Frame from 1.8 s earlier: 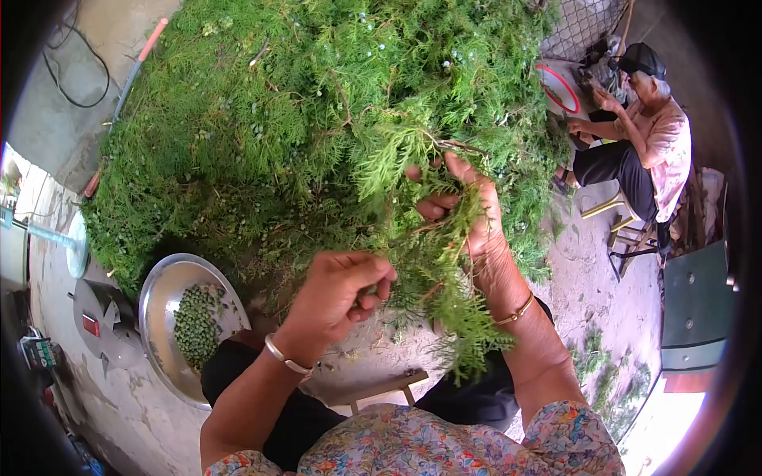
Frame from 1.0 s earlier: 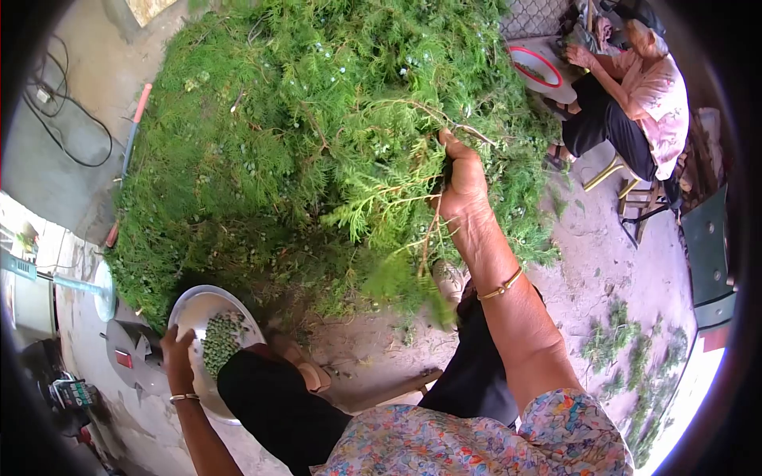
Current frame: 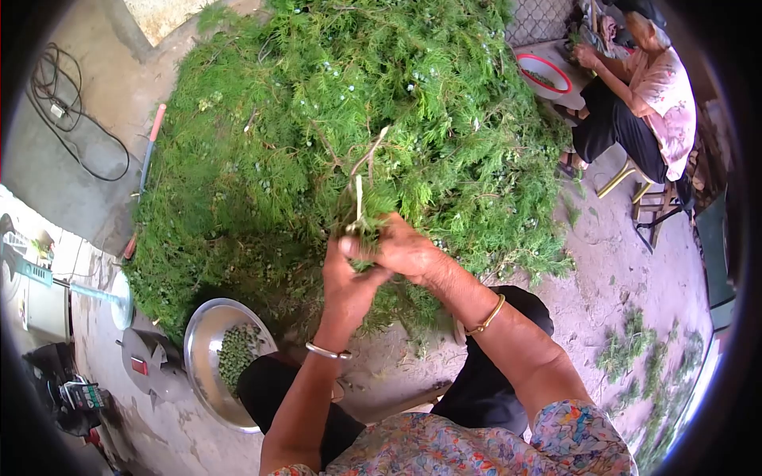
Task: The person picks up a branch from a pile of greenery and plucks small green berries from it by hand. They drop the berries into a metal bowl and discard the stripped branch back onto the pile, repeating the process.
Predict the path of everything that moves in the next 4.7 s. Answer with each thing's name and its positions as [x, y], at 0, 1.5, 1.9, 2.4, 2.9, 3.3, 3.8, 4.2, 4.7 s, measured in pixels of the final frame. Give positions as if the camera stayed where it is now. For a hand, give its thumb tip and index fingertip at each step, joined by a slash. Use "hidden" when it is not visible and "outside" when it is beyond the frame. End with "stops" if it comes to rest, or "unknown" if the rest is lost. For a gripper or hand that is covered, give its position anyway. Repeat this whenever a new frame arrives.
green cypress branch: [367, 214] [408, 229] [569, 216] hidden hidden hidden hidden hidden hidden
green cypress branch: hidden hidden hidden hidden hidden [394, 252] [386, 317] [328, 252] [351, 215]
left hand: [388, 266]/[364, 229] [345, 276]/[383, 281] [346, 277]/[355, 281] [355, 299]/[353, 305] [373, 294]/[366, 287] [400, 277]/[394, 259] [379, 321]/[378, 317] [312, 245]/[320, 248] [256, 252]/[276, 274]
right hand: [343, 247]/[357, 227] [416, 184]/[419, 185] [587, 241]/[596, 218] [671, 343]/[688, 332] [417, 230]/[429, 210] [424, 236]/[435, 215] [419, 240]/[428, 224] [377, 239]/[383, 244] [358, 209]/[345, 212]

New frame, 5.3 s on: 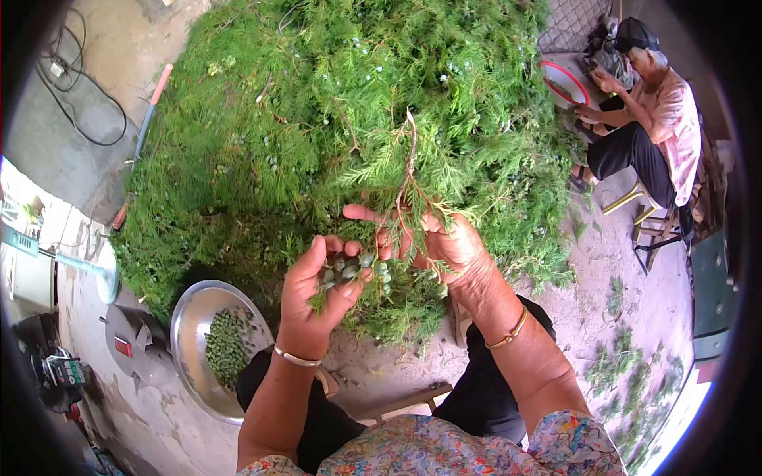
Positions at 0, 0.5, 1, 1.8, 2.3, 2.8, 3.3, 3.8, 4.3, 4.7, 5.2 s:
green cypress branch: [399, 202] [416, 195] [404, 190] [401, 197] [410, 193] [402, 198] [400, 201] [444, 185] [427, 191] [423, 197] [457, 185]
handful of green berries: hidden hidden hidden hidden hidden hidden hidden [381, 286] [387, 291] [392, 295] [397, 300]
left hand: [310, 239]/[334, 247] [322, 245]/[349, 239] [383, 256]/[366, 249] [376, 275]/[384, 270] [396, 265]/[409, 262] [385, 256]/[395, 262] [395, 265]/[399, 263] [376, 269]/[395, 260] [392, 252]/[384, 233] [388, 254]/[390, 254] [398, 287]/[412, 294]
right hand: [423, 211]/[382, 202] [441, 175]/[428, 168] [401, 199]/[394, 195] [396, 204]/[381, 202] [422, 187]/[406, 192] [411, 197]/[396, 199] [409, 205]/[395, 197] [461, 164]/[447, 160] [438, 188]/[433, 180] [429, 190]/[424, 187] [462, 170]/[456, 168]

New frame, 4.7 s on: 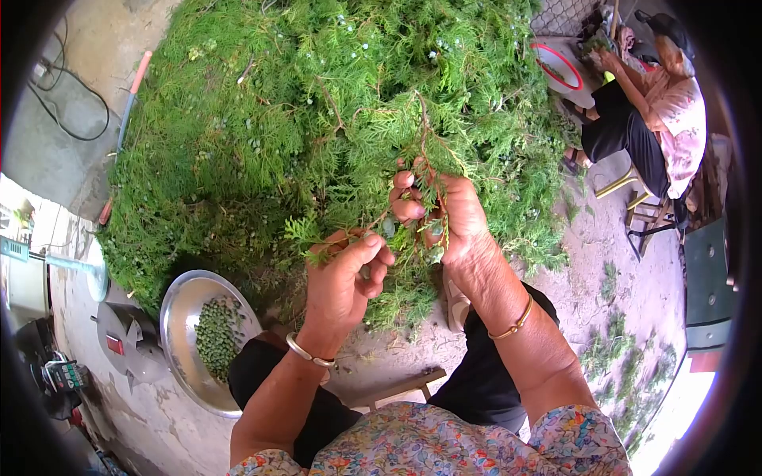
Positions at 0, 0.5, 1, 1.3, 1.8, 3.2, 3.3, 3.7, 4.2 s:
green cypress branch: [411, 176] [448, 163] [412, 178] [404, 184] [416, 184] [424, 175] [424, 175] [424, 179] [434, 164]
handful of green berries: [378, 283] [385, 288] [383, 249] [383, 262] [391, 278] [396, 258] [395, 260] [389, 273] [377, 286]
left hand: [374, 238]/[376, 238] [385, 275]/[401, 281] [400, 250]/[400, 236] [385, 231]/[394, 222] [389, 243]/[401, 252] [384, 219]/[409, 226] [381, 220]/[410, 235] [402, 244]/[405, 238] [390, 256]/[398, 250]
right hand: [417, 168]/[412, 165] [454, 146]/[446, 145] [423, 163]/[418, 160] [413, 173]/[406, 171] [424, 167]/[421, 162] [449, 147]/[434, 145] [447, 149]/[431, 146] [440, 153]/[431, 152] [436, 154]/[424, 150]

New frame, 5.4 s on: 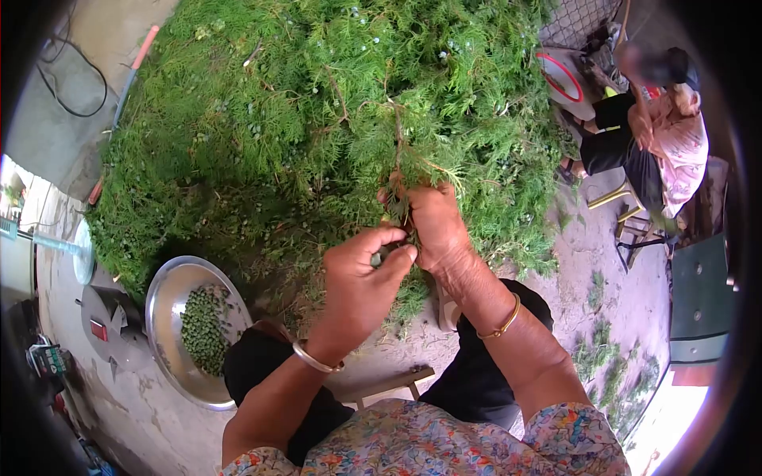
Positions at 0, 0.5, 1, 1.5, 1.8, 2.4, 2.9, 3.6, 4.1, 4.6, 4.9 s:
green cypress branch: [400, 173] [424, 173] [416, 165] [359, 201] [338, 205] [299, 184] [301, 184] [306, 187] [307, 196] [298, 217] [323, 248]
handful of green berries: [383, 253] [373, 281] hidden hidden hidden hidden hidden hidden hidden hidden hidden
left hand: [408, 250]/[405, 240] [393, 282]/[388, 275] [187, 337]/[162, 313] [339, 233]/[327, 217] [322, 210]/[320, 203] [241, 186]/[255, 194] [248, 186]/[259, 189] [251, 189]/[265, 192] [259, 189]/[270, 192] [243, 189]/[252, 192] [273, 203]/[274, 207]
right hand: [402, 183]/[388, 178] [429, 165]/[419, 156] [425, 177]/[402, 153] [365, 228]/[360, 210] [368, 232]/[364, 218] [391, 207]/[385, 204] [371, 219]/[362, 216] [349, 248]/[348, 238] [317, 302]/[326, 308] [414, 203]/[406, 228] [403, 184]/[394, 204]

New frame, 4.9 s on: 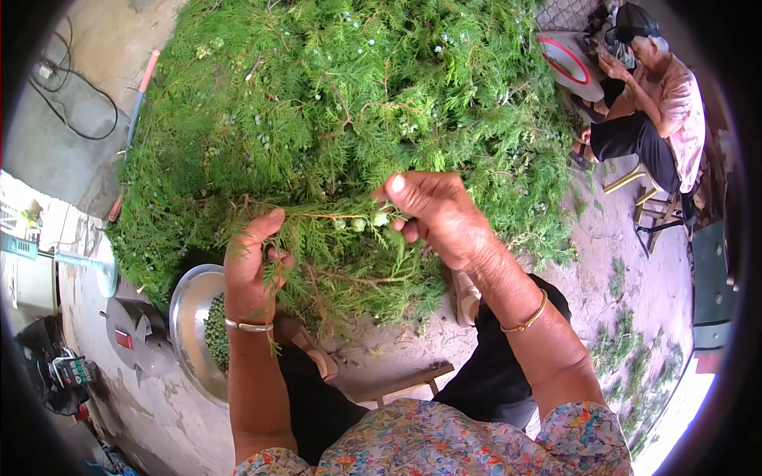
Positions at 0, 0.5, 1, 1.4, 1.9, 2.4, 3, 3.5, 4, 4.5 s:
green cypress branch: [324, 248] [313, 247] [317, 250] [313, 255] [260, 222] [261, 237] [290, 250] [316, 261] hidden hidden
left hand: [273, 208]/[276, 212] [279, 215]/[279, 213] [298, 217]/[297, 219] [284, 208]/[278, 209] [202, 207]/[209, 212] [206, 211]/[217, 218] [192, 237]/[201, 234] [254, 233]/[268, 219] [272, 227]/[282, 229] [358, 282]/[355, 279]
right hand: [388, 181]/[386, 201] [368, 211]/[368, 222] [363, 231]/[358, 243] [360, 264]/[366, 280] [408, 214]/[390, 224] [403, 199]/[381, 210] [92, 321]/[107, 271] [321, 260]/[332, 257] [663, 287]/[669, 282] [572, 249]/[586, 225]

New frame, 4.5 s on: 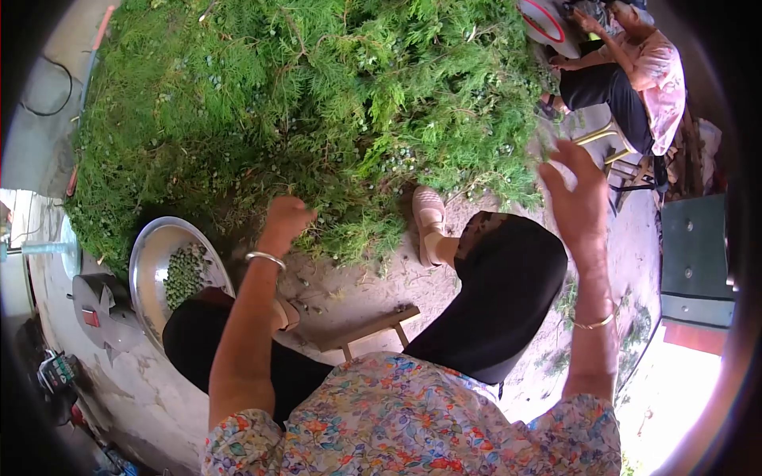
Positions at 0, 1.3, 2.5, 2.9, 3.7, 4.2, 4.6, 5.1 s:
green cypress branch: [327, 220] [323, 104] [365, 63] [371, 51] [371, 76] [350, 86] stops
left hand: [312, 215]/[308, 213] [299, 86]/[305, 91] [330, 127]/[318, 117] [340, 131]/[331, 121] [348, 151]/[345, 144] [323, 137]/[327, 137] [341, 129]/[344, 134] [342, 121]/[352, 130]
right hand: [547, 170]/[562, 147] [312, 150]/[341, 154] [361, 76]/[353, 75] [363, 70]/[366, 76] [385, 67]/[372, 70] [361, 78]/[347, 85] [363, 84]/[348, 92] [364, 75]/[349, 81]

